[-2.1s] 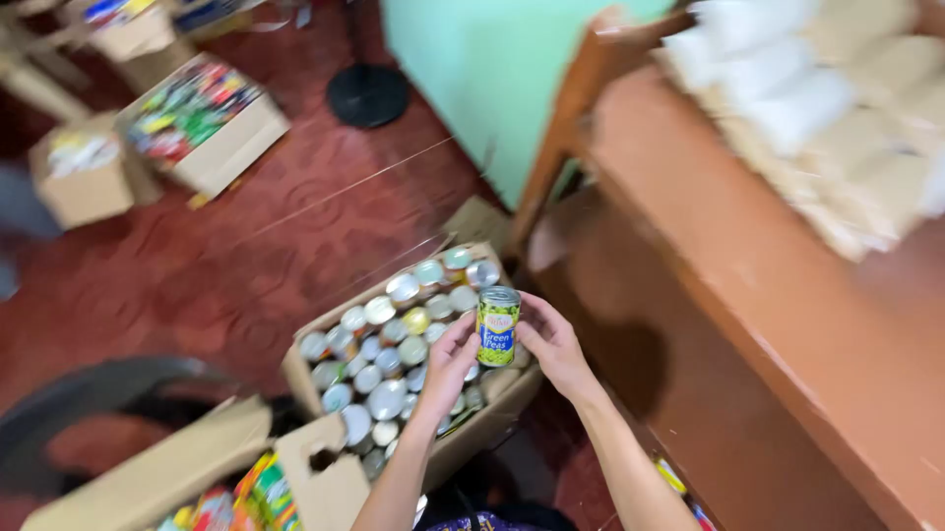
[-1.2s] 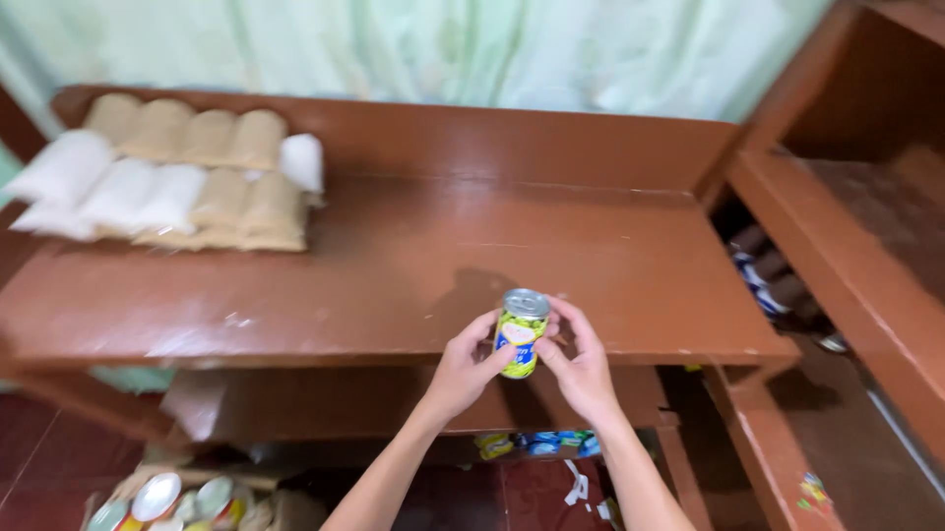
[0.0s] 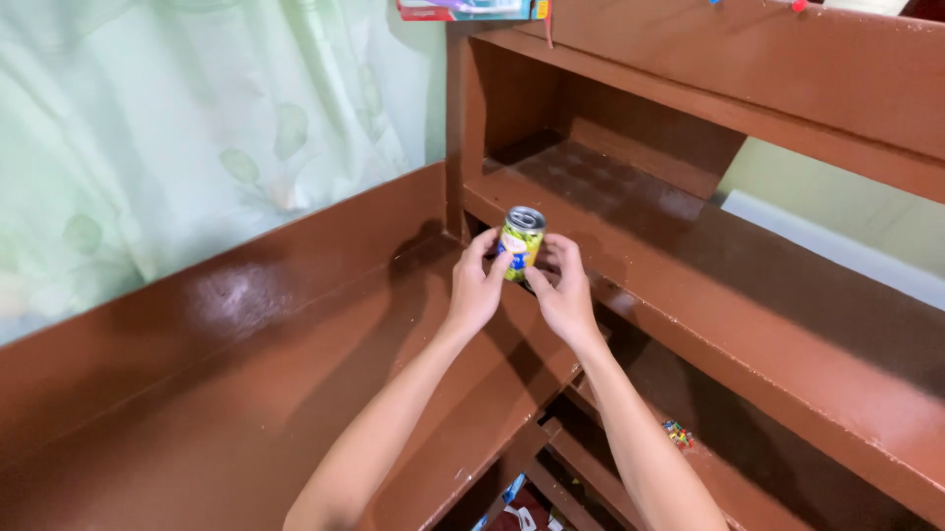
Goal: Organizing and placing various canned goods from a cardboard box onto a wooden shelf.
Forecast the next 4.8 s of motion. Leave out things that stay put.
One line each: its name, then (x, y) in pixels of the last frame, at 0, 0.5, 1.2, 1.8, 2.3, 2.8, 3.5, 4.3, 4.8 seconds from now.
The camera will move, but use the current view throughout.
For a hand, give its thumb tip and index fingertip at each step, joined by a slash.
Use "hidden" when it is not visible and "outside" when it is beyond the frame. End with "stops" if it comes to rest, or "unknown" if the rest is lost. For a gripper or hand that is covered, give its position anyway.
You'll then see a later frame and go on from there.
green peas can: (518, 243) (521, 186) (508, 176) (496, 162) (494, 161) stops
left hand: (509, 254)/(499, 231) (516, 200)/(506, 182) (505, 190)/(496, 173) (486, 183)/(479, 165) (494, 209)/(487, 187) (498, 216)/(488, 189) (498, 219)/(483, 189) (413, 262)/(396, 232) (284, 493)/(246, 465)
right hand: (529, 269)/(544, 237) (530, 221)/(546, 177) (519, 212)/(532, 169) (508, 206)/(523, 161) (514, 210)/(517, 171) (509, 216)/(517, 167) (514, 217)/(515, 171) (428, 287)/(426, 252) (324, 464)/(299, 426)

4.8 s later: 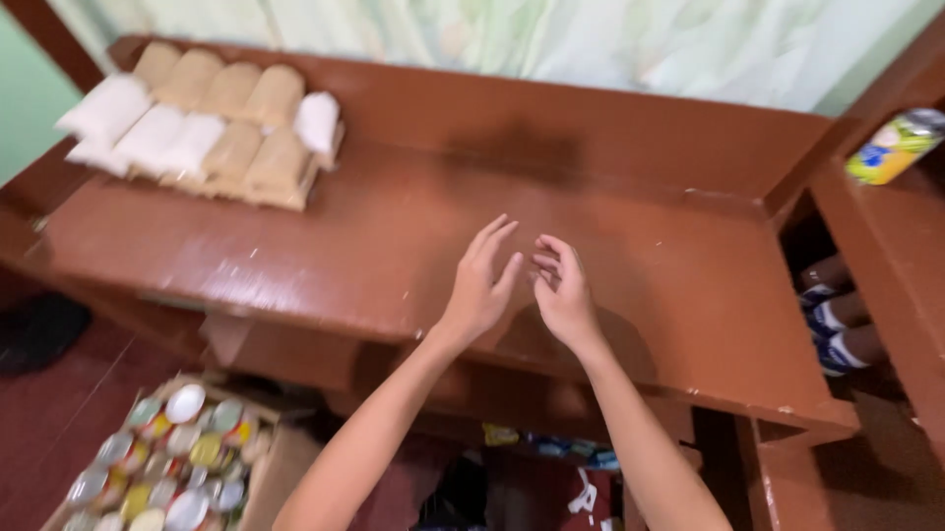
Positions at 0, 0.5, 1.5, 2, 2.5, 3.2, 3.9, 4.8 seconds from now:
red and yellow CDO karne norte can: hidden hidden (169, 488) (169, 488) (195, 486) (160, 469) (291, 392) (749, 402)
left hand: (516, 257)/(512, 223) (320, 407)/(308, 386) outside (208, 513)/(194, 501) (231, 524)/(209, 500) (222, 480)/(195, 467) (328, 413)/(317, 370) (720, 409)/(726, 359)
right hand: (537, 274)/(543, 239) (378, 391)/(371, 353) (226, 505)/(219, 488) (235, 478)/(231, 463) (234, 504)/(227, 467) (205, 475)/(199, 447) (338, 399)/(348, 355) (741, 403)/(777, 372)

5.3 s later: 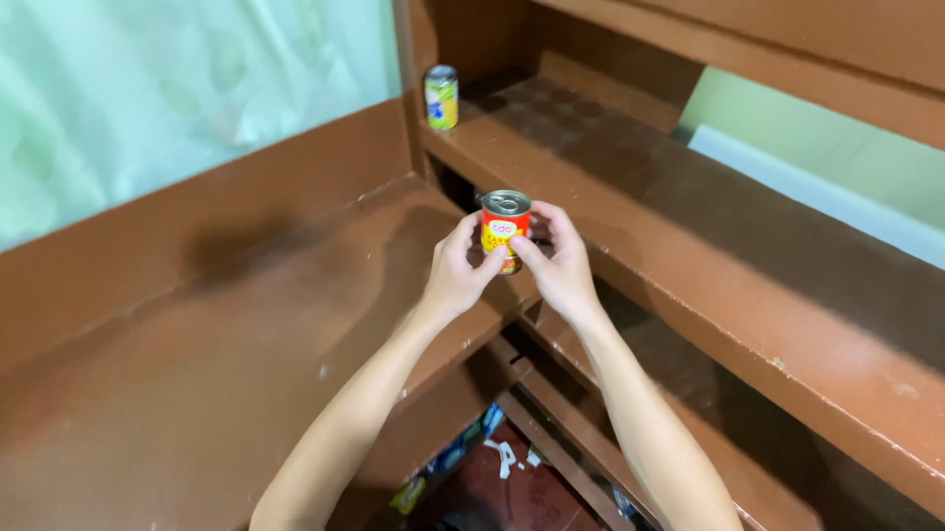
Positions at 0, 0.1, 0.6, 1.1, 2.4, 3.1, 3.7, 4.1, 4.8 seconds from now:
red and yellow CDO karne norte can: (503, 230) (500, 209) (482, 164) (475, 143) (461, 122) (462, 123) (467, 125) (435, 123) (435, 123)
left hand: (504, 247)/(491, 212) (500, 231)/(488, 194) (486, 190)/(477, 147) (475, 162)/(463, 127) (453, 170)/(448, 142) (456, 173)/(450, 143) (455, 175)/(448, 144) (424, 198)/(414, 166) (265, 444)/(236, 399)
right hand: (512, 240)/(524, 207) (508, 225)/(520, 191) (491, 185)/(509, 152) (486, 169)/(503, 132) (467, 148)/(487, 129) (471, 149)/(488, 133) (475, 151)/(492, 133) (437, 184)/(447, 167) (261, 431)/(259, 398)

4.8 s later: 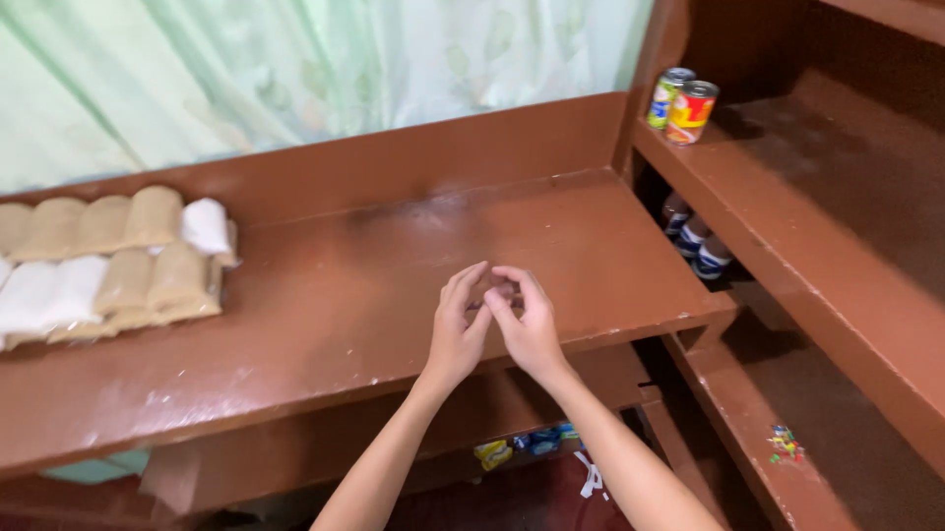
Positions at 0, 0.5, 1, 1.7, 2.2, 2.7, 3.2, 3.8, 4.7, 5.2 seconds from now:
red and yellow CDO karne norte can: hidden hidden outside outside outside outside outside outside outside (384, 406)
left hand: (489, 305)/(485, 265) (260, 458)/(254, 434) outside outside outside outside outside outside outside/(163, 530) (392, 419)/(388, 372)
right hand: (491, 294)/(495, 272) (303, 473)/(299, 449) outside outside outside outside outside outside outside/(146, 522) (406, 421)/(409, 376)

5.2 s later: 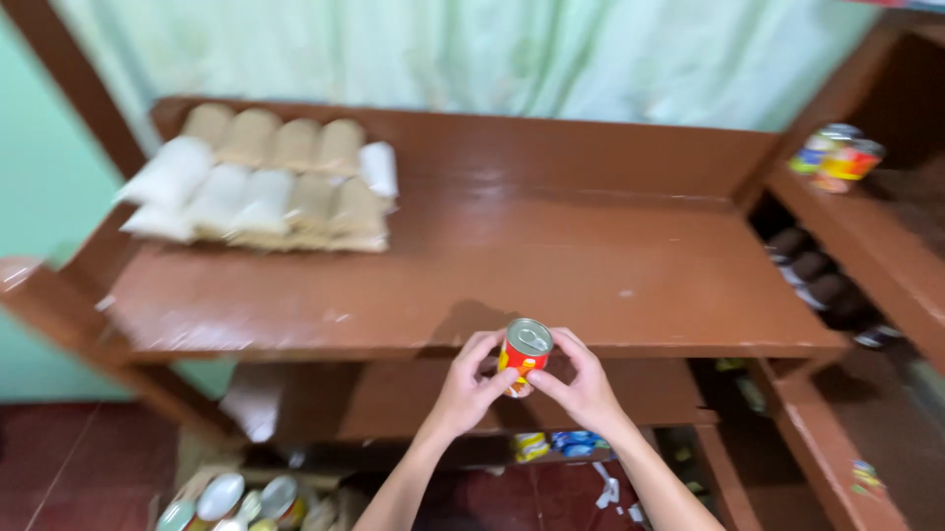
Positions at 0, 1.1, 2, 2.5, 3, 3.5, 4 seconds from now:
red and yellow CDO karne norte can: (523, 355) (846, 332) (872, 219) (872, 194) (895, 143) (897, 110) (810, 125)
left hand: (515, 371)/(511, 331) (821, 338)/(819, 303) (867, 251)/(834, 217) (850, 228)/(835, 194) (853, 179)/(852, 153) (858, 155)/(860, 114) (802, 158)/(792, 130)
right hand: (530, 374)/(531, 338) (817, 350)/(838, 322) (847, 251)/(878, 233) (845, 212)/(893, 196) (882, 163)/(928, 156) (865, 141)/(935, 119) (853, 128)/(874, 119)

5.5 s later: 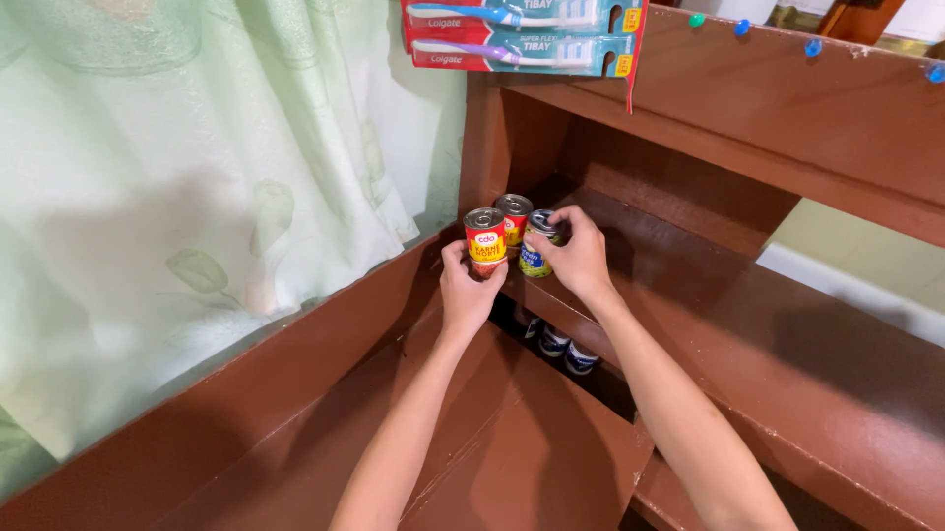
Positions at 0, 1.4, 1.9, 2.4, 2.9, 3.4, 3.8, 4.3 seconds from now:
red and yellow CDO karne norte can: (484, 242) (506, 214) (524, 175) stops
left hand: (504, 261)/(470, 242) (520, 242)/(487, 211) (524, 214)/(498, 168) (506, 228)/(495, 198) (508, 233)/(493, 201) (504, 233)/(495, 203) (511, 258)/(492, 225) (507, 294)/(487, 257)
right hand: (529, 236)/(554, 222) (510, 219)/(525, 178) (520, 192)/(555, 132) (508, 212)/(540, 172) (506, 214)/(539, 179) (503, 215)/(534, 189) (530, 264)/(564, 203) (535, 261)/(584, 223)

